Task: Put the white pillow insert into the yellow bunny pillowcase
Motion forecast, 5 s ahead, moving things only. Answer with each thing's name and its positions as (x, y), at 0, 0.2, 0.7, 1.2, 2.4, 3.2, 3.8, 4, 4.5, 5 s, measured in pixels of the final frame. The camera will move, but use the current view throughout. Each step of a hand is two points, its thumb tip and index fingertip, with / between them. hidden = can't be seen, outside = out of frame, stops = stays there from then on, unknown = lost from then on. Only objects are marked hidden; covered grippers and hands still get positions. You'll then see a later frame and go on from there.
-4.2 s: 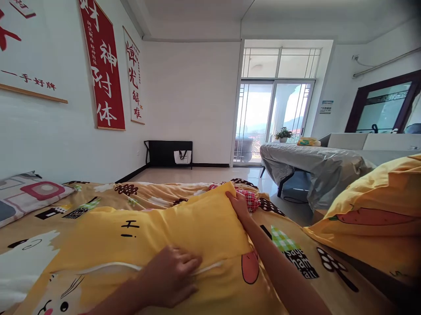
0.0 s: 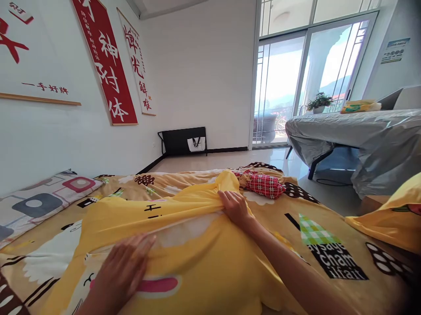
yellow bunny pillowcase: (172, 254) (165, 256) (146, 270) (143, 279) (152, 273) (157, 263) stops
white pillow insert: (174, 234) (163, 235) (156, 244) (144, 255) (161, 232) stops
left hand: (141, 252)/(156, 233) (112, 233)/(122, 221) (99, 264)/(101, 265) (214, 227)/(218, 209) (225, 211)/(227, 205) (222, 206)/(221, 193) (225, 207)/(224, 209) (226, 208)/(228, 213) (221, 206)/(228, 201) (230, 209)/(232, 203)
right hand: (222, 198)/(218, 196) (222, 197)/(218, 196) (212, 193)/(210, 188) (213, 196)/(207, 194) (222, 199)/(219, 196) (228, 195)/(220, 192) (225, 195)/(219, 190) (225, 196)/(220, 190) (228, 196)/(224, 192) (230, 197)/(228, 198)

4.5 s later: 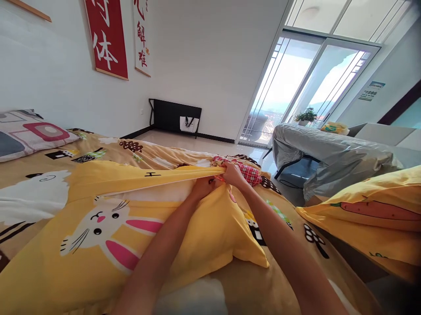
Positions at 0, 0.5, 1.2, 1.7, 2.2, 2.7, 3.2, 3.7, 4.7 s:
left hand: (215, 182)/(221, 179) (223, 186)/(225, 181) (223, 185)/(223, 183) (221, 185)/(224, 181) (221, 182)/(225, 178) (218, 179)/(221, 172) (214, 182)/(218, 177) stops
right hand: (222, 175)/(219, 171) (225, 175)/(223, 176) (224, 176)/(217, 171) (221, 175)/(218, 173) (225, 177)/(220, 176) (224, 178)/(219, 178) (225, 181)/(218, 180) (222, 181)/(223, 181) (218, 182)/(224, 188)

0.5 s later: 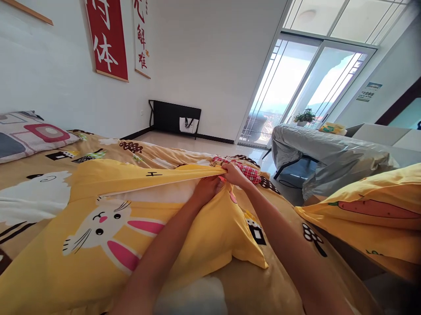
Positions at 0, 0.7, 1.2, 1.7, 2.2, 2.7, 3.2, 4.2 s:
left hand: (223, 185)/(225, 181) (222, 185)/(222, 183) (220, 185)/(223, 181) (220, 182)/(225, 178) (218, 179)/(221, 172) (214, 182)/(218, 177) stops
right hand: (225, 175)/(223, 176) (223, 176)/(216, 171) (221, 175)/(218, 173) (225, 177)/(220, 176) (223, 178)/(218, 178) (224, 181)/(218, 180) (221, 181)/(222, 181) (217, 182)/(224, 188)

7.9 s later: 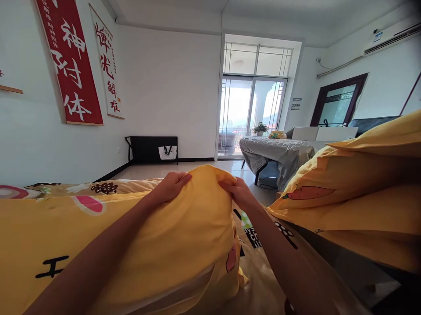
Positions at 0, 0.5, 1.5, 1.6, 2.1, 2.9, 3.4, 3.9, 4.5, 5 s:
yellow bunny pillowcase: (125, 262) (128, 259) (132, 253) (134, 254) (135, 251) (135, 254) (135, 254) (133, 257) (131, 254) (135, 251)
white pillow insert: (171, 297) (179, 295) (179, 284) (181, 284) (180, 281) (180, 282) (168, 284) (152, 287) (145, 286) (153, 284)
left hand: (192, 177)/(183, 188) (225, 174)/(214, 176) (219, 175)/(215, 173) (220, 176)/(215, 174) (222, 174)/(216, 173) (221, 165)/(215, 166) (176, 180)/(171, 189) (178, 187)/(174, 190) (173, 172)/(162, 184) (206, 150)/(200, 151)
right hand: (219, 183)/(217, 181) (223, 176)/(220, 172) (210, 198)/(211, 202) (210, 198)/(211, 207) (207, 207)/(215, 215) (218, 171)/(217, 170) (216, 167)/(217, 167) (220, 164)/(223, 165) (214, 153)/(220, 160) (207, 136)/(214, 144)

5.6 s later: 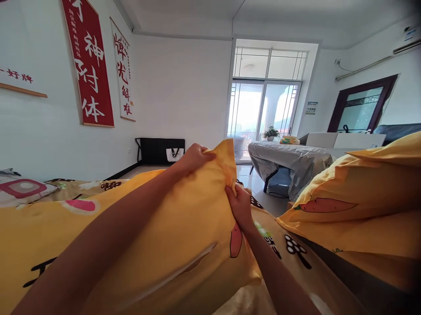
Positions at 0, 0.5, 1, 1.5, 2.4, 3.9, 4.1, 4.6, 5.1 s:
yellow bunny pillowcase: (132, 254) (127, 252) (126, 258) (136, 255) (123, 245) (119, 242) (120, 240) (110, 247) (105, 248)
white pillow insert: (158, 285) (159, 274) (155, 289) (148, 277) (130, 260) (118, 248) (120, 239) hidden hidden
left hand: (217, 156)/(208, 160) (209, 153)/(209, 155) (220, 151)/(215, 156) (170, 176)/(169, 175) (143, 176)/(137, 183) (130, 181)/(126, 188) (129, 184)/(124, 191) unknown
right hand: (222, 186)/(225, 195) (223, 199)/(226, 211) (222, 211)/(226, 219) (227, 208)/(225, 212) (210, 222)/(206, 223) (201, 223)/(197, 224) (199, 238)/(196, 235) (202, 248)/(203, 244) (191, 230)/(192, 226)

